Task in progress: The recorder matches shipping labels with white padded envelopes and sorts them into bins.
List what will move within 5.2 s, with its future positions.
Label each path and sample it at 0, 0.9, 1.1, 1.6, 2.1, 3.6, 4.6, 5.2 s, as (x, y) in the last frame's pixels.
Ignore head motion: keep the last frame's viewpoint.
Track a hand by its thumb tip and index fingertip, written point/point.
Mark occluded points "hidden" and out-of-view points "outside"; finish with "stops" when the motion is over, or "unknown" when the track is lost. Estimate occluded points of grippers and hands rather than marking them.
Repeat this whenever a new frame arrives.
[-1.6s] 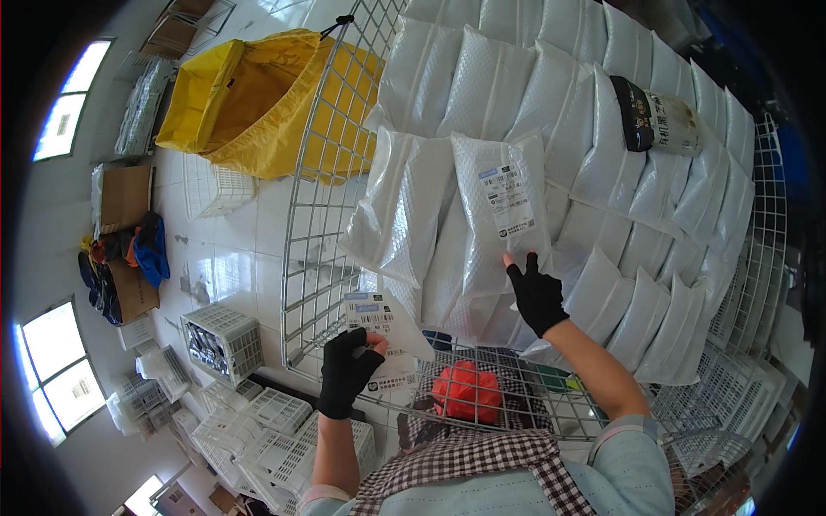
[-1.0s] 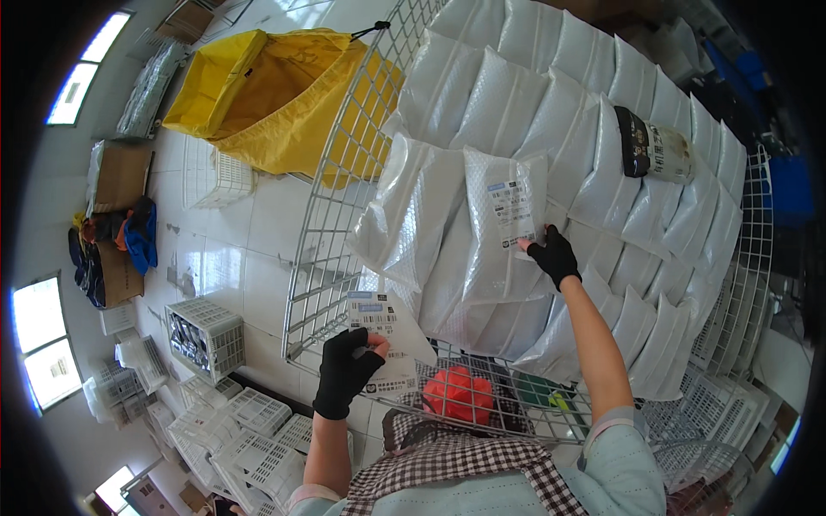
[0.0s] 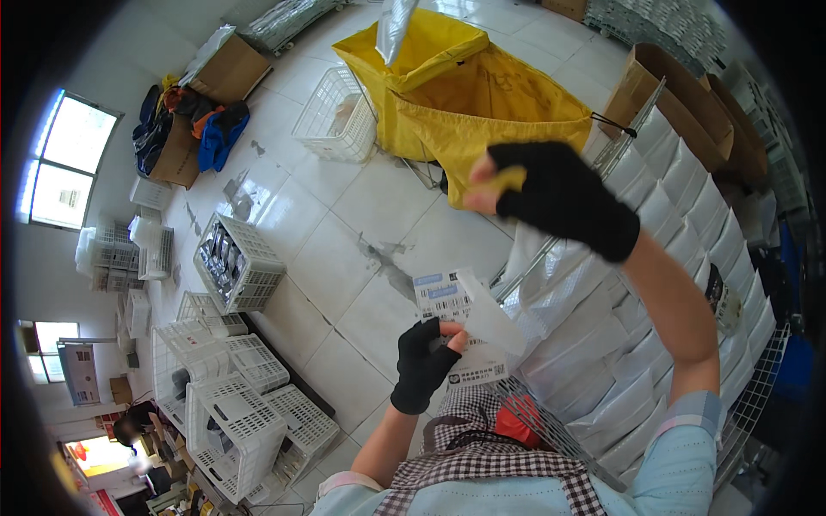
shipping label: (454, 325) (549, 370) (568, 362) (580, 354) (579, 356) (573, 331) stops
shipping label: hidden (541, 345) (536, 351) (547, 378) (549, 374) (497, 360) (507, 374) (501, 377)
left hand: (470, 336)/(467, 330) (550, 374)/(556, 363) (536, 361)/(543, 344) (553, 396)/(549, 392) (555, 395)/(554, 389) (495, 371)/(493, 370) (506, 386)/(504, 384) (500, 388)/(498, 385)
right hand: (496, 184)/(501, 161) (574, 380)/(572, 381) (588, 375)/(582, 384) (599, 364)/(591, 379) (599, 368)/(595, 370) (558, 355)/(564, 344) (578, 353)/(574, 355) (547, 381)/(549, 366)

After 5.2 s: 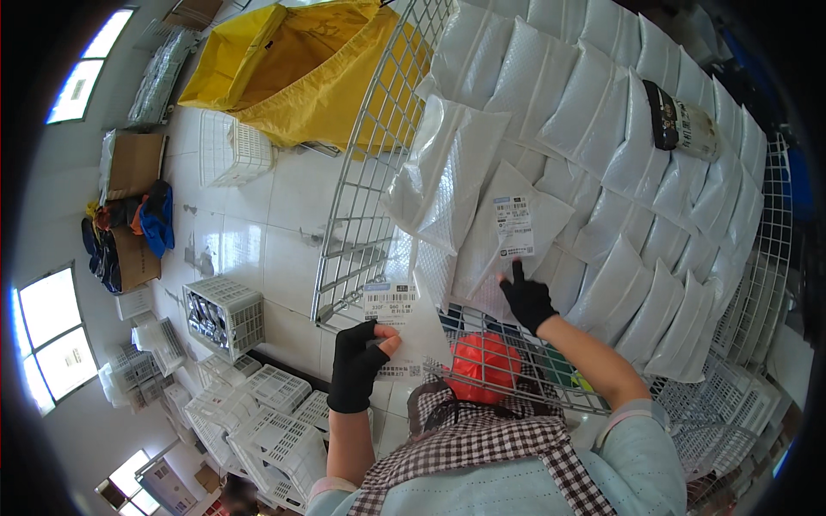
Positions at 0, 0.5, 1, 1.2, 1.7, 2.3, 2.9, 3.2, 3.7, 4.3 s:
white padded envelope: (510, 239) (486, 258) (128, 82) (51, 249) hidden hidden hidden hidden hidden hidden
white padded envelope: (447, 170) (447, 170) (447, 170) (447, 170) (447, 170) (497, 191) (527, 213) (582, 200) stops
shipping label: (392, 328) (382, 321) (313, 319) (306, 316) (367, 317) (377, 318) (411, 299) (467, 297) (485, 274) (480, 286)
left hand: (395, 341)/(395, 337) (384, 333)/(385, 332) (321, 329)/(323, 324) (316, 326)/(318, 321) (377, 327)/(377, 321) (387, 331)/(386, 326) (420, 315)/(419, 307) (470, 308)/(447, 255) (438, 322)/(441, 326) (449, 333)/(451, 336)
right hand: (509, 291)/(504, 274) (537, 244)/(556, 250) (106, 67)/(118, 60) (293, 314)/(267, 254) (483, 232)/(490, 237) (538, 208)/(548, 208) (482, 292)/(479, 286) (490, 286)/(479, 281) (508, 268)/(512, 282) (499, 278)/(498, 283)

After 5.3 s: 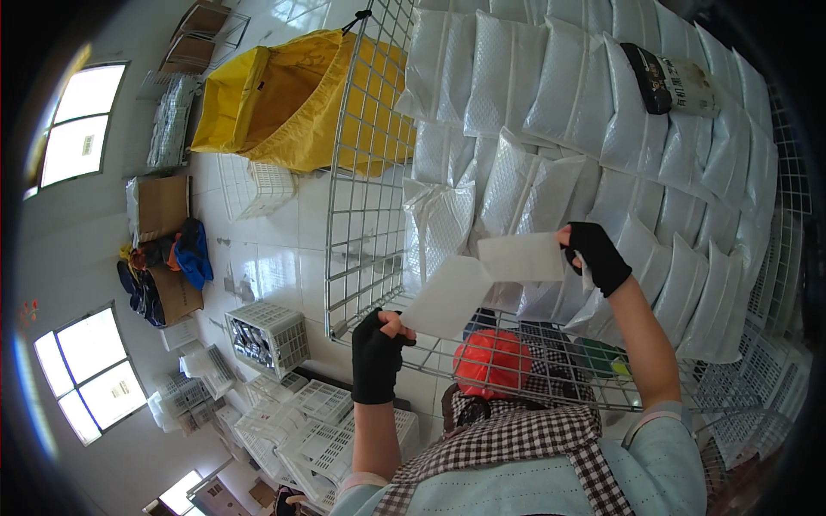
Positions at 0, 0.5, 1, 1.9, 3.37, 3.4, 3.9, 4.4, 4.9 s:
white padded envelope: (529, 193) (529, 193) (529, 193) (503, 218) hidden hidden hidden hidden hidden
shipping label: (523, 257) (523, 193) (528, 176) (530, 192) hidden hidden hidden hidden hidden
white label backing paper: (447, 297) (415, 305) (424, 312) (436, 324) hidden hidden hidden hidden hidden
left hand: (398, 321)/(400, 327) (390, 317)/(395, 321) (401, 322)/(405, 328) (414, 327)/(420, 332) (469, 421)/(490, 419) (475, 434)/(495, 433) (506, 458)/(520, 456) (560, 485)/(571, 482) (625, 514)/(621, 508)
right hand: (562, 234)/(561, 242) (535, 233)/(538, 222) (505, 185)/(505, 165) (559, 227)/(572, 216) (485, 423)/(485, 419) (498, 432)/(494, 426) (538, 401)/(539, 398) (588, 493)/(602, 494) outside

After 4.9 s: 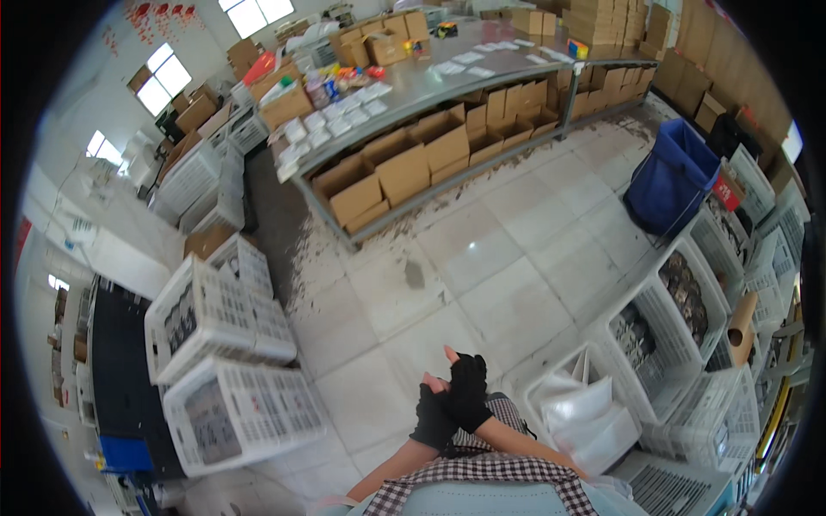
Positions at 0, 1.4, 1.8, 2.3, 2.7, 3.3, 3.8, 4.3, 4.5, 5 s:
shipping label: hidden (463, 62) (463, 62) (463, 62) (464, 62) (464, 64) (472, 61) (450, 72) (440, 89) (503, 253)
shipping label: hidden (473, 50) (473, 50) (473, 50) (473, 50) (473, 50) (473, 50) (477, 70) (437, 58) (442, 190)
left hand: (441, 379)/(449, 380) (486, 107)/(488, 111) (487, 98)/(489, 101) (480, 96)/(490, 101) (482, 94)/(483, 97) (482, 90)/(485, 91) (479, 76)/(479, 81) (462, 86)/(463, 91) (456, 105)/(456, 112) (513, 253)/(507, 258)
right hand: (433, 378)/(448, 351) (491, 99)/(494, 91) (494, 93)/(496, 88) (464, 74)/(453, 70) (461, 74)/(452, 73) (463, 74)/(456, 74) (468, 62)/(462, 65) (475, 67)/(469, 64) (438, 59)/(435, 63) (418, 203)/(416, 214)

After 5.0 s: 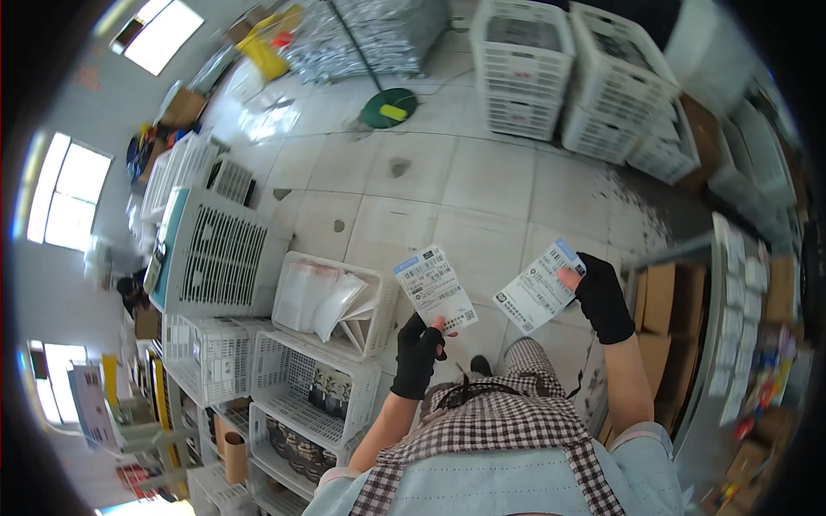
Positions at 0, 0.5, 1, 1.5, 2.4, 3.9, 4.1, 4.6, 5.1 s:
shipping label: (435, 290) (309, 193) (218, 142) (200, 115) (199, 102) (210, 46) (219, 37) (238, 18) (258, 1)
shipping label: (541, 286) (349, 141) (243, 96) (208, 104) (202, 92) (211, 42) (220, 34) (239, 14) outside
left hand: (441, 318)/(447, 314) (329, 222)/(335, 223) (232, 155)/(218, 164) (212, 123)/(218, 118) (207, 106)/(209, 108) (210, 53)/(212, 53) (219, 44)/(220, 45) (238, 24)/(240, 25) (258, 7)/(258, 7)
right hand: (564, 270)/(559, 267) (375, 135)/(379, 142) (263, 91)/(267, 94) (222, 103)/(221, 108) (211, 90)/(211, 95) (217, 42)/(219, 43) (226, 34)/(228, 35) (245, 14)/(246, 15) outside

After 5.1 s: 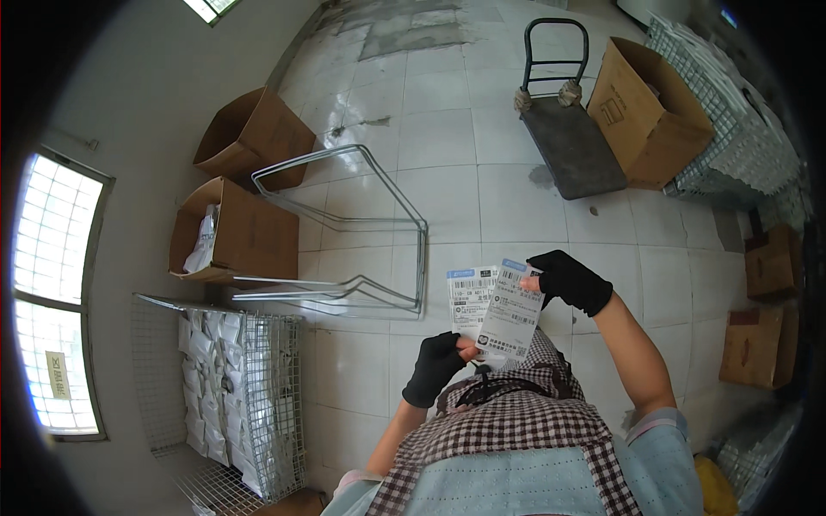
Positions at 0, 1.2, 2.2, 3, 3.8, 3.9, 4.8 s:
shipping label: (470, 302) (328, 94) (247, 122) (267, 116) stops
shipping label: (512, 310) (336, 70) (252, 109) (278, 139) (260, 164) (263, 165) (294, 176)
left hand: (474, 348)/(475, 348) (342, 94)/(343, 95) (254, 108)/(255, 110) (267, 100)/(268, 100) (264, 103)/(268, 101) stops
right hand: (524, 281)/(520, 278) (330, 61)/(335, 60) (248, 109)/(252, 110) (271, 140)/(283, 147) (261, 155)/(259, 156) (266, 156)/(263, 157) (301, 167)/(295, 175)

